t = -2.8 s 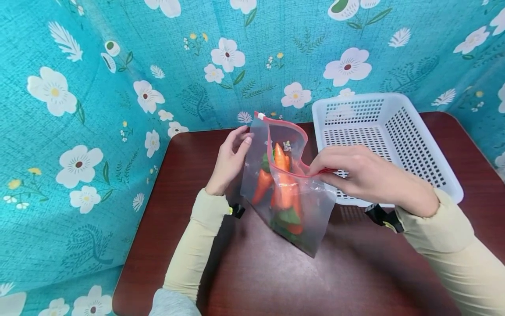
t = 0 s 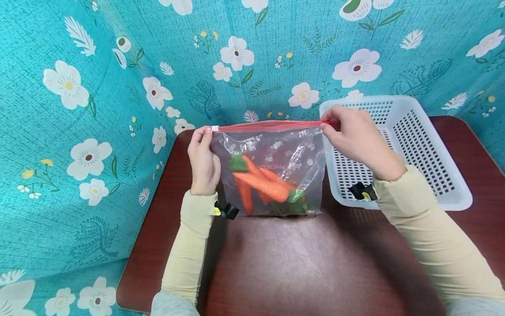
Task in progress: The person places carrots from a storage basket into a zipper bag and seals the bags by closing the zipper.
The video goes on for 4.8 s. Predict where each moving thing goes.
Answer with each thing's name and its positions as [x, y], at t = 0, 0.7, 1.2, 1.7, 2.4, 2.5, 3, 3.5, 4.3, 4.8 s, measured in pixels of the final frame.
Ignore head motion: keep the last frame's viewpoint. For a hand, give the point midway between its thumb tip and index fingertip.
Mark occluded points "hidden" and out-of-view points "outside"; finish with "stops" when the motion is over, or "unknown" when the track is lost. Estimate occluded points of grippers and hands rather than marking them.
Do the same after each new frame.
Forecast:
right hand: [327, 124] [279, 127] [244, 132] [228, 131] [226, 133] [225, 133] [224, 133] [226, 133] [230, 131] [236, 129]

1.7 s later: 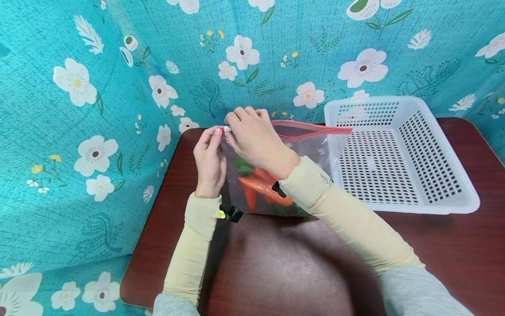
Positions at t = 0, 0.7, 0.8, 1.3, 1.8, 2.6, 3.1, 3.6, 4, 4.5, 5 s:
right hand: [233, 130] [230, 132] [230, 132] [229, 132] [231, 131] [235, 130] [241, 128] [245, 127] [249, 127] [255, 127] [262, 126]

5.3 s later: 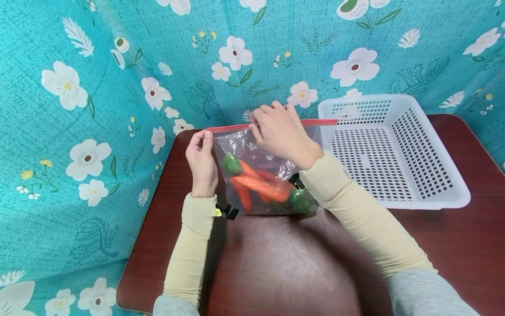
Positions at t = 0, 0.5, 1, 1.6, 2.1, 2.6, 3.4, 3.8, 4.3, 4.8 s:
right hand: [260, 126] [267, 125] [274, 124] [281, 123] [285, 122] [291, 123] [301, 122] [306, 122] [315, 121] [318, 120]

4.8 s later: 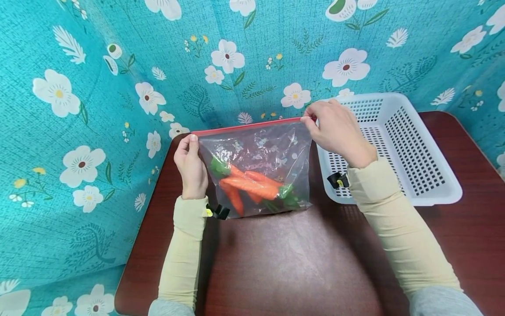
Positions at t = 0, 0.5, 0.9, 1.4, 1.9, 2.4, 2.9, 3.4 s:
clear zipper bag of carrots with red seal: [256, 170] [254, 172] [249, 174] [257, 177] [266, 190] [266, 190] [264, 188] hidden
left hand: [201, 134] [199, 138] [191, 141] [214, 160] [224, 186] [228, 192] [228, 192] unknown
right hand: [310, 121] [302, 128] [291, 157] [295, 164] [301, 179] [306, 188] [308, 186] unknown

